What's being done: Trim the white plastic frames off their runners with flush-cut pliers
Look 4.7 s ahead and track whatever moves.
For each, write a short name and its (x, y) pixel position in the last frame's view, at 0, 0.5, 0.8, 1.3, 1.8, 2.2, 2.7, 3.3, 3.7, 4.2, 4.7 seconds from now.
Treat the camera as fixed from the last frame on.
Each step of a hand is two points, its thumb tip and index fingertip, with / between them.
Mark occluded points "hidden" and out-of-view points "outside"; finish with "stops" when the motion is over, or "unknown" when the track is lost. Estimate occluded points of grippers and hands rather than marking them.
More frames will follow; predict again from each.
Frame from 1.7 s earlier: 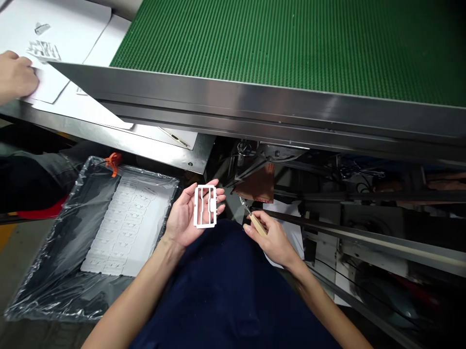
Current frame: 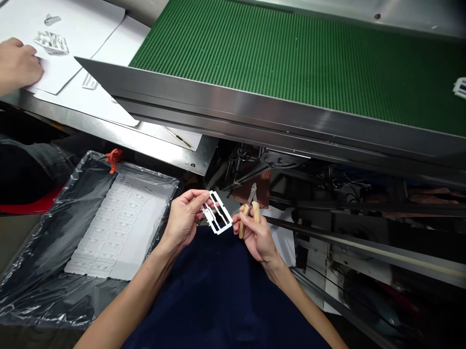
flush-cut pliers with tan handles: (250, 207) (248, 204) (243, 203) (227, 199) (201, 194) (192, 176) (184, 149) (175, 121) stops
white plastic frame: (216, 212) (215, 210) (210, 210) (192, 206) (157, 208) (128, 212) (105, 201) (107, 181) (108, 174) (112, 160) (106, 143)
left hand: (210, 193)/(209, 195) (203, 190)/(212, 190) (197, 192)/(206, 190) (179, 192)/(193, 192) (155, 205)/(160, 193) (123, 206)/(135, 197) (98, 194)/(114, 187) (102, 175)/(115, 170) (108, 169)/(117, 163) (111, 153)/(120, 151) (93, 136)/(111, 133)
right hand: (242, 213)/(241, 211) (232, 217)/(237, 210) (227, 215)/(232, 208) (208, 211)/(214, 204) (175, 210)/(183, 203) (169, 182)/(177, 180) unknown

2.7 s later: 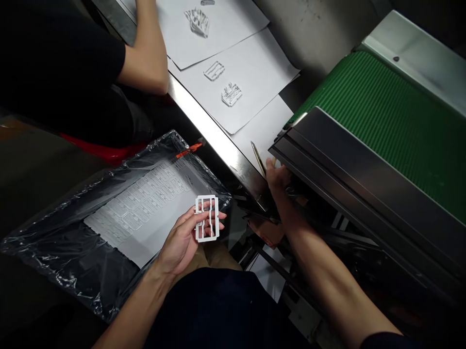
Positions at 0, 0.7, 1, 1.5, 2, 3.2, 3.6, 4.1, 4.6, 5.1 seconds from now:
flush-cut pliers with tan handles: (268, 180) (265, 144) stops
white plastic frame: (207, 218) (206, 187) (210, 180) (217, 165) (219, 146) (215, 125) (208, 90) (205, 65) (213, 64) (214, 62)
left hand: (208, 211)/(214, 202) (206, 182)/(212, 178) (213, 179)/(217, 173) (222, 164)/(223, 160) (213, 136)/(224, 139) (217, 122)/(216, 124) (216, 94)/(205, 91) (209, 68)/(200, 65) (212, 61)/(207, 60) (203, 67)/(211, 60)

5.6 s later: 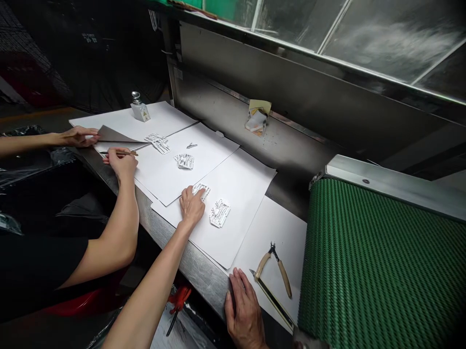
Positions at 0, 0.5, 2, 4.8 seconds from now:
white plastic frame: (200, 192) (201, 192) (194, 199) hidden
left hand: (197, 200)/(204, 190) (196, 202)/(204, 193) outside unknown

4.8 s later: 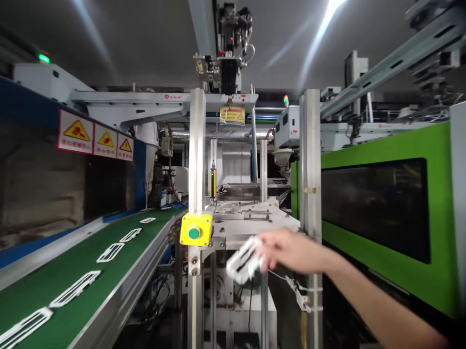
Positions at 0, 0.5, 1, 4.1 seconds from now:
white plastic frame: (245, 260) (227, 204) (245, 182) (236, 201)
white plastic frame: hidden hidden (235, 282) (238, 235)
right hand: (255, 256)/(249, 265) (238, 200)/(234, 198) (249, 177)/(251, 181) (243, 258)/(243, 252)

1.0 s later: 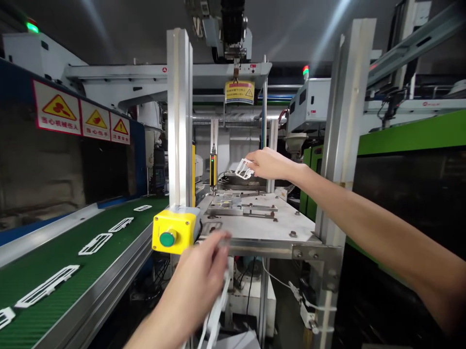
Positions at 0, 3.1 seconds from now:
white plastic frame: (245, 169) (224, 198)
white plastic frame: (216, 312) (220, 251)
left hand: (225, 247)/(228, 236) (203, 205)/(202, 206)
right hand: (250, 164)/(253, 169) (222, 296)/(228, 276)

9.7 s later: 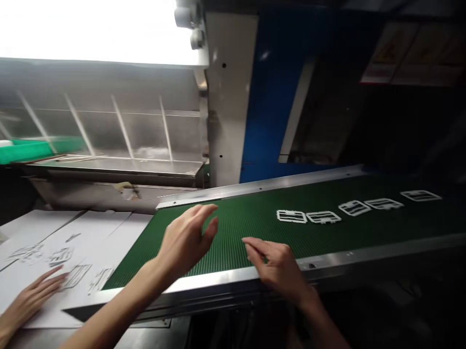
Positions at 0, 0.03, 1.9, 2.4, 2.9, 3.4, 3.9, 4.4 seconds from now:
white plastic frame: (291, 216) (291, 216) outside hidden outside outside outside outside
left hand: (202, 225)/(202, 214) (220, 222)/(219, 211) outside outside outside outside outside outside

